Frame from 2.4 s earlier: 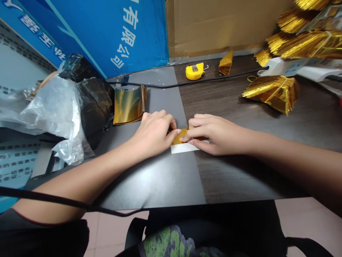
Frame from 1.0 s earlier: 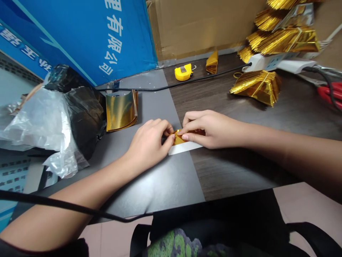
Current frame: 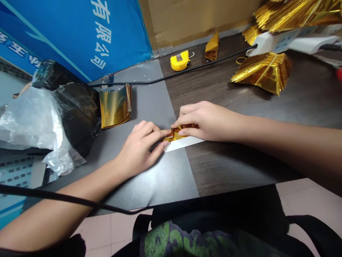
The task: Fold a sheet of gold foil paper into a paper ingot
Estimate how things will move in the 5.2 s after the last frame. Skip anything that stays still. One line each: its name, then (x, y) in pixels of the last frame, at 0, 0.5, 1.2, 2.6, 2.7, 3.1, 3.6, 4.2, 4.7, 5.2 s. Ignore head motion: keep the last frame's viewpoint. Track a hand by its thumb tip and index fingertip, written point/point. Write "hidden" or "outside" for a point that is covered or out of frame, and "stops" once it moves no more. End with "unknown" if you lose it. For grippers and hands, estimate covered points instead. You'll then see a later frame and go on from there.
left hand: (166, 141)/(170, 132) (166, 139)/(169, 134) (166, 144)/(173, 135) (165, 149)/(168, 143) (165, 150)/(167, 145) (166, 148)/(166, 145) (165, 149)/(164, 148) (162, 148)/(162, 149) stops
right hand: (180, 130)/(172, 130) (179, 131)/(175, 133) (179, 131)/(172, 133) (178, 132)/(178, 137) (178, 132)/(179, 137) (179, 132)/(175, 137) (171, 137)/(167, 135) (174, 141)/(167, 138) (176, 139)/(171, 141) (176, 139)/(170, 140)

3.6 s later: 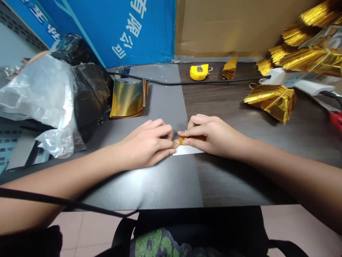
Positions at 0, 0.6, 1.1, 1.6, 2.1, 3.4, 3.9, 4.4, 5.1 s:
gold foil sheet with white backing: (186, 144) (186, 144) (187, 143) (187, 143) (186, 144) (188, 154) (180, 156) (177, 176) (174, 179)
left hand: (176, 151)/(172, 151) (172, 150)/(170, 151) (173, 148)/(169, 151) (173, 149)/(169, 151) (173, 150)/(169, 150) (170, 144)/(169, 142) (176, 156)/(180, 151) (188, 215)/(178, 195) (173, 194)/(166, 201)
right hand: (183, 141)/(177, 138) (186, 145)/(178, 141) (188, 144)/(180, 145) (189, 144)/(180, 143) (193, 149)/(181, 146) (192, 160)/(183, 151) (187, 152)/(183, 150) (191, 178)/(178, 173) (182, 181)/(181, 187)

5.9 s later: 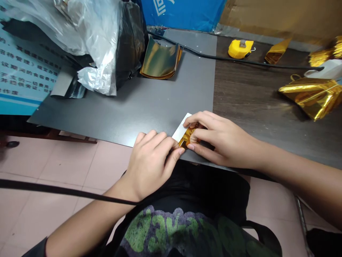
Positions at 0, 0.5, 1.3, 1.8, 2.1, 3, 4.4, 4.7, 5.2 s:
left hand: (181, 148)/(174, 154) (177, 143)/(172, 154) (176, 142)/(170, 154) (176, 142)/(170, 153) (176, 143)/(170, 153) (176, 143)/(170, 154) (171, 146)/(180, 147) (176, 154)/(181, 148) (181, 155)/(184, 146)
right hand: (190, 146)/(193, 146) (189, 142)/(195, 145) (188, 140)/(197, 146) (188, 139)/(197, 146) (189, 140)/(197, 146) (188, 138)/(188, 142) (189, 140)/(186, 144) (189, 137)/(187, 143) (191, 138)/(186, 142)

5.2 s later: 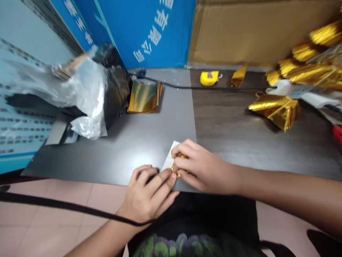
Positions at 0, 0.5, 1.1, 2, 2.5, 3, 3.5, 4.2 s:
left hand: (175, 188)/(176, 178) (176, 189)/(175, 178) (176, 189)/(175, 178) (174, 188)/(176, 180) (178, 188)/(181, 179) (181, 187)/(188, 179) (179, 188)/(181, 179) (176, 195)/(186, 190)
right hand: (180, 170)/(177, 174) (182, 175)/(178, 175) (192, 186)/(188, 183) (190, 179)/(179, 174) (186, 173)/(183, 174) (185, 173)/(182, 173) (183, 178)/(175, 177) (186, 183)/(185, 184)

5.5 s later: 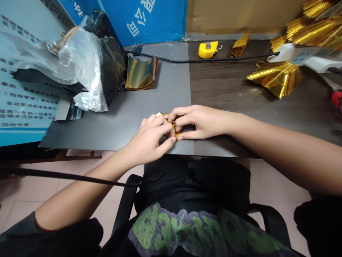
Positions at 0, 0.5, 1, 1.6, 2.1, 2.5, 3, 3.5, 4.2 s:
gold foil sheet with white backing: (171, 126) (170, 126) (169, 125) (169, 125) (169, 126) (169, 126) (172, 127) (184, 120) (182, 116)
left hand: (173, 138)/(172, 140) (173, 138)/(171, 139) (173, 138)/(171, 140) (173, 138)/(171, 141) (172, 139)/(171, 137) (170, 137)/(168, 136) (162, 130)/(167, 123) (174, 123)/(176, 126) (179, 122)/(188, 115)
right hand: (178, 139)/(178, 137) (179, 139)/(179, 137) (179, 138)/(178, 137) (178, 138)/(178, 137) (177, 138)/(177, 136) (175, 137)/(178, 136) (179, 136)/(181, 137) (194, 119)/(188, 121) (192, 106)/(192, 107)

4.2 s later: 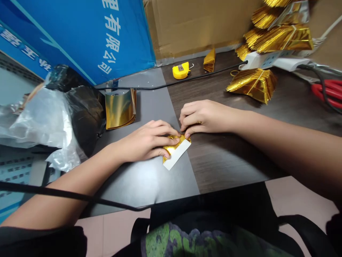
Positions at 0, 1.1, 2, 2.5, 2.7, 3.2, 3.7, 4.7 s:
gold foil sheet with white backing: (175, 149) (177, 154) (173, 151) (178, 171) (177, 170) (170, 155) (170, 156) (169, 158)
left hand: (173, 160)/(181, 146) (177, 162)/(178, 153) (175, 159)/(174, 147) (181, 178)/(181, 166) (180, 177)/(181, 165) (174, 164)/(176, 150) (176, 167)/(176, 152) (176, 169)/(176, 153)
right hand: (182, 135)/(182, 134) (187, 142)/(189, 140) (184, 193)/(185, 179) (185, 197)/(204, 205) (181, 194)/(194, 199) (177, 172)/(178, 173) (177, 171)/(179, 175) (179, 172)/(180, 176)

